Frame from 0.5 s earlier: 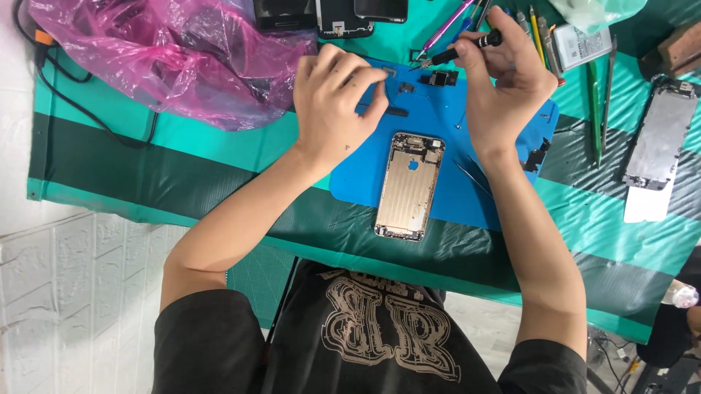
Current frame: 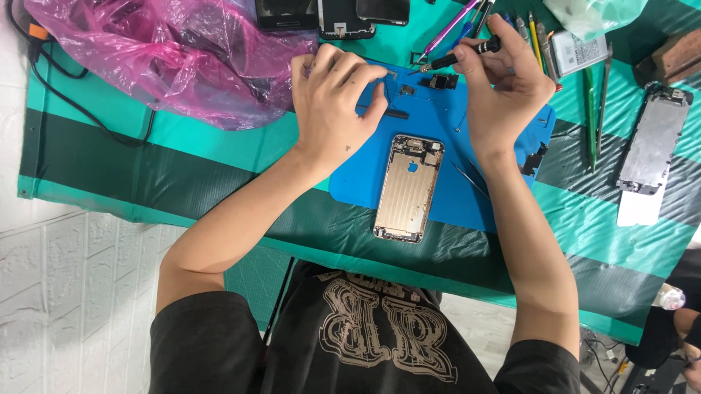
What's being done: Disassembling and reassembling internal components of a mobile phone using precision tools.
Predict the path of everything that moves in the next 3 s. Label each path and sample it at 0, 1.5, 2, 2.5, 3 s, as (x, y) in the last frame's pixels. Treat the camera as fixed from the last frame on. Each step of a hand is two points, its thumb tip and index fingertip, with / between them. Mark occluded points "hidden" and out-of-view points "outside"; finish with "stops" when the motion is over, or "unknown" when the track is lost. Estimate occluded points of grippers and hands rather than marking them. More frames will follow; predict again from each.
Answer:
black precision screwdriver: (457, 57) (502, 125) (501, 129) (505, 135) (501, 160)
left hand: (381, 77)/(380, 77) (437, 167)/(442, 154) (436, 169)/(439, 158) (435, 165)/(437, 158) (430, 155)/(433, 149)
right hand: (458, 49)/(493, 22) (523, 114)/(545, 79) (522, 120)/(548, 86) (524, 126)/(555, 93) (515, 165)/(554, 161)

